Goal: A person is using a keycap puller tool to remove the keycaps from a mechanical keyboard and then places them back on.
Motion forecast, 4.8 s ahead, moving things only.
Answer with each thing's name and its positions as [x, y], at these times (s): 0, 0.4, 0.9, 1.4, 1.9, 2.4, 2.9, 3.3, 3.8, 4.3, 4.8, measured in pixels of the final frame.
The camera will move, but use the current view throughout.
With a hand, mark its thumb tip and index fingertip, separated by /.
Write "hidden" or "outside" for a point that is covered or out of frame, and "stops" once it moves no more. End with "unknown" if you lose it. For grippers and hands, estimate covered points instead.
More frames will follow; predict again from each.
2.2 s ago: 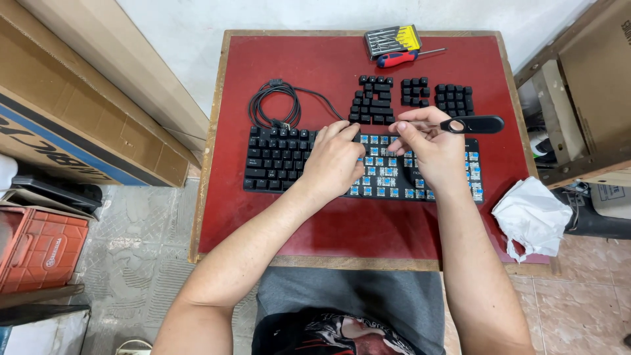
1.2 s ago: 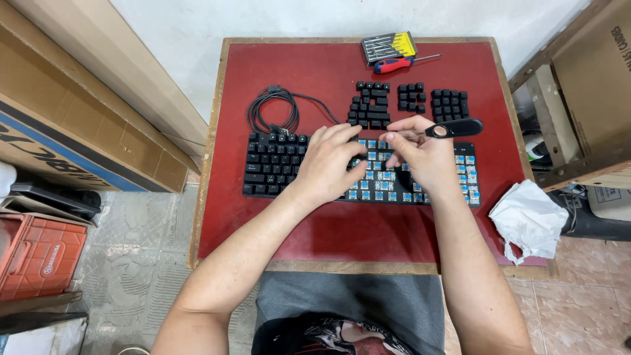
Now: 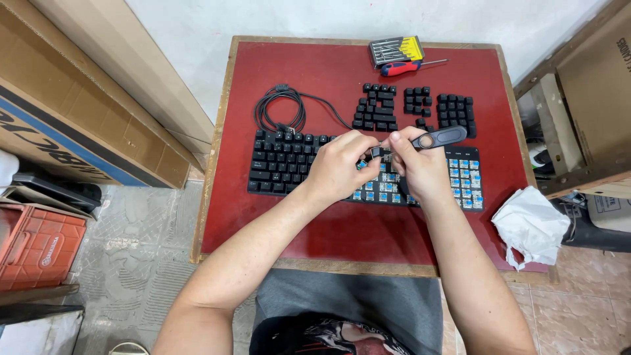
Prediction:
wire keycap puller with black handle: [425, 141] [434, 136] [465, 131] [467, 132] [470, 131] [465, 131] [465, 132] [464, 132] [454, 132] [442, 135] [422, 141]
small black keycap: [376, 152] [364, 146] [345, 98] [354, 100] stops
left hand: [375, 156]/[376, 145] [370, 151]/[377, 138] [349, 101]/[353, 91] [354, 94]/[356, 97] [362, 115]/[364, 110] [359, 165]/[361, 165] [355, 159]/[359, 164] [361, 165]/[368, 139] [361, 162]/[362, 140] [364, 162]/[364, 144] [346, 157]/[348, 153]
right hand: [392, 133]/[386, 146] [408, 127]/[391, 140] [442, 112]/[423, 123] [444, 110]/[425, 123] [446, 110]/[428, 121] [441, 111]/[423, 123] [441, 112]/[423, 123] [440, 113]/[422, 123] [426, 117]/[414, 126] [410, 125]/[408, 132] [410, 140]/[399, 135]

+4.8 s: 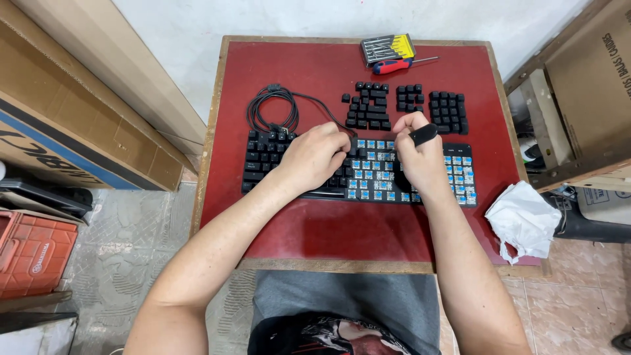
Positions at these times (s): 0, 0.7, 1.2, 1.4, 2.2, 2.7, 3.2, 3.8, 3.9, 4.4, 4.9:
wire keycap puller with black handle: [416, 138] [385, 139] [392, 124] [401, 124] [407, 142] [407, 142] [432, 134] [441, 132] stops
small black keycap: [362, 154] [362, 153] [364, 151] [365, 151] [362, 145] [360, 152] [353, 148] stops
left hand: [341, 155]/[342, 150] [348, 171]/[353, 167] [352, 172]/[354, 165] [353, 164]/[356, 151] [358, 153]/[355, 142] [358, 155]/[362, 147] [354, 154]/[363, 143] [363, 157]/[365, 151] [362, 157]/[364, 151] [358, 156]/[358, 154] [358, 154]/[359, 153]
right hand: [404, 137]/[393, 132] [368, 128]/[377, 145] [376, 117]/[375, 137] [384, 113]/[380, 135] [369, 140]/[363, 137] [365, 148]/[366, 142] [386, 132]/[388, 128] [400, 125]/[401, 122] stops

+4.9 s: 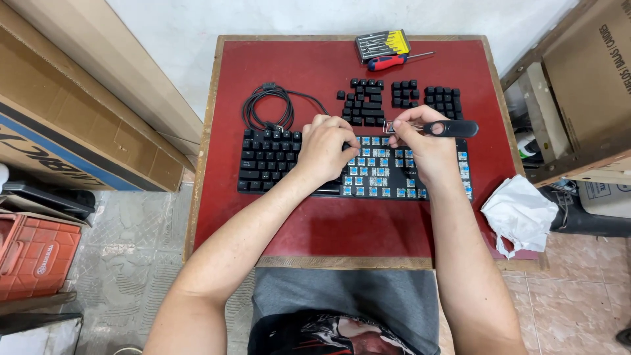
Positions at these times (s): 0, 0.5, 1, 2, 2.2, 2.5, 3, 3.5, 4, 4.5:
wire keycap puller with black handle: [435, 128] [435, 128] [435, 129] [417, 133] [417, 133] [421, 131] [444, 127] stops
small black keycap: [347, 145] [347, 146] [355, 144] [373, 140] [373, 141] [365, 137] [334, 85] [340, 79] [341, 88] [344, 93]
left hand: [353, 151]/[354, 150] [353, 152]/[354, 153] [353, 152]/[354, 153] [375, 142]/[375, 128] [371, 143]/[372, 131] [367, 139]/[368, 130] [337, 90]/[341, 80] [342, 79]/[346, 77] [336, 81]/[342, 88] [339, 85]/[345, 91]
right hand: [394, 121]/[395, 119] [393, 121]/[395, 119] [393, 121]/[395, 120] [378, 131]/[378, 132] [381, 130]/[382, 134] [384, 127]/[385, 138] [411, 113]/[410, 121] [412, 116]/[415, 125] stops

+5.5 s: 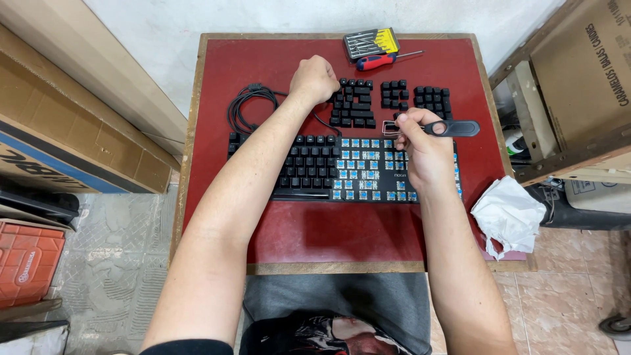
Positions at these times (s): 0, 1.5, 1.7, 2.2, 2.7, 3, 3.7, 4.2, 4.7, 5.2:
wire keycap puller with black handle: [437, 128] [418, 129] [405, 131] [378, 156] [360, 176] [359, 179] [355, 182] [357, 175] [362, 173] [371, 169]
left hand: [333, 86]/[336, 88] [310, 112]/[316, 107] [316, 141]/[323, 136] [300, 165]/[300, 166] [303, 194]/[300, 184] [303, 200]/[299, 187] [313, 207]/[319, 185] [315, 198]/[318, 179] [314, 187]/[320, 187] [320, 185]/[318, 192]
right hand: [400, 115]/[405, 126] [399, 130]/[394, 117] [391, 126]/[384, 124] [364, 163]/[357, 160] [341, 190]/[340, 189] [337, 194]/[334, 195] [334, 196]/[331, 204] [335, 183]/[338, 195] [341, 178]/[346, 193] [345, 174]/[351, 187]

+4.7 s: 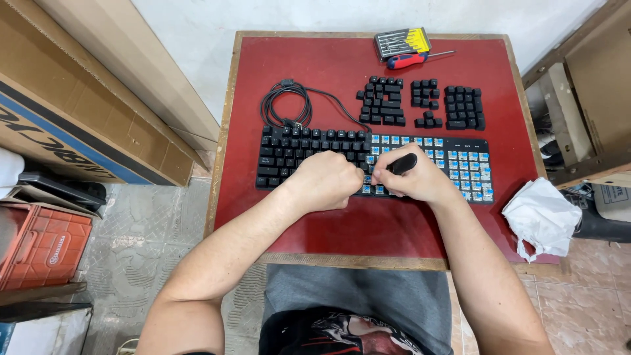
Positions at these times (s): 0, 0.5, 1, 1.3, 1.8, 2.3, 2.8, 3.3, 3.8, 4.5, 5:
wire keycap puller with black handle: [394, 168] [404, 164] [384, 188] [381, 188] [380, 186] [378, 185] [376, 179] [378, 174] [379, 174] [362, 186] [354, 190]
left hand: [343, 182]/[348, 182] [347, 180]/[345, 187] [348, 187]/[354, 191] [354, 185]/[356, 189] [354, 183]/[360, 182] [354, 186]/[360, 175] [347, 192]/[363, 179] [344, 192]/[354, 187] [331, 184]/[341, 176] [322, 185]/[330, 177] [321, 186]/[330, 177]
right hand: [373, 172]/[377, 187] [377, 168]/[383, 181] [379, 189]/[380, 195] [372, 194]/[372, 201] [372, 194]/[367, 198] [370, 191]/[363, 193] [367, 186]/[361, 178] [371, 179]/[365, 172] [370, 177]/[364, 171] [351, 195]/[348, 183] [352, 194]/[355, 189]

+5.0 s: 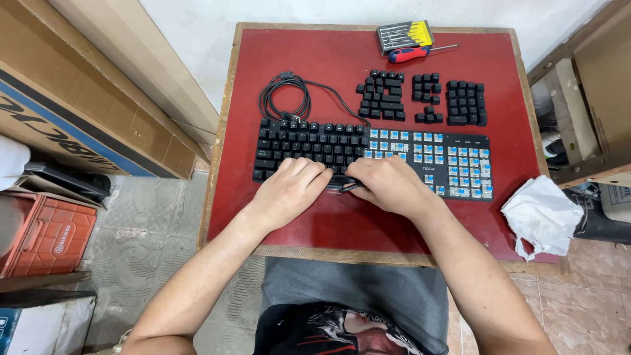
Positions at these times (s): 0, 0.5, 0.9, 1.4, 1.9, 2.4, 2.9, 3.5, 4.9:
wire keycap puller with black handle: [353, 185] [352, 187] [354, 188] [354, 192] [353, 191] [346, 192] [346, 192] [344, 191] [370, 171]
long black spacebar keycap: [335, 180] [335, 180] [335, 180] [335, 180] [335, 180] [335, 180] [320, 188] [316, 193] [350, 157]
left hand: [320, 180]/[329, 172] [312, 180]/[321, 169] [313, 179]/[318, 172] [312, 179]/[317, 173] [279, 188]/[282, 160] [295, 181]/[298, 170] [298, 179]/[299, 168] [297, 180]/[297, 170] [325, 188]/[333, 179]
right hand: [351, 189]/[354, 184] [348, 187]/[360, 186] [349, 189]/[354, 185] [349, 194]/[359, 189] [347, 191]/[356, 183] [342, 190]/[352, 185] [347, 185]/[353, 184] [341, 190]/[350, 185] [356, 169]/[355, 156]

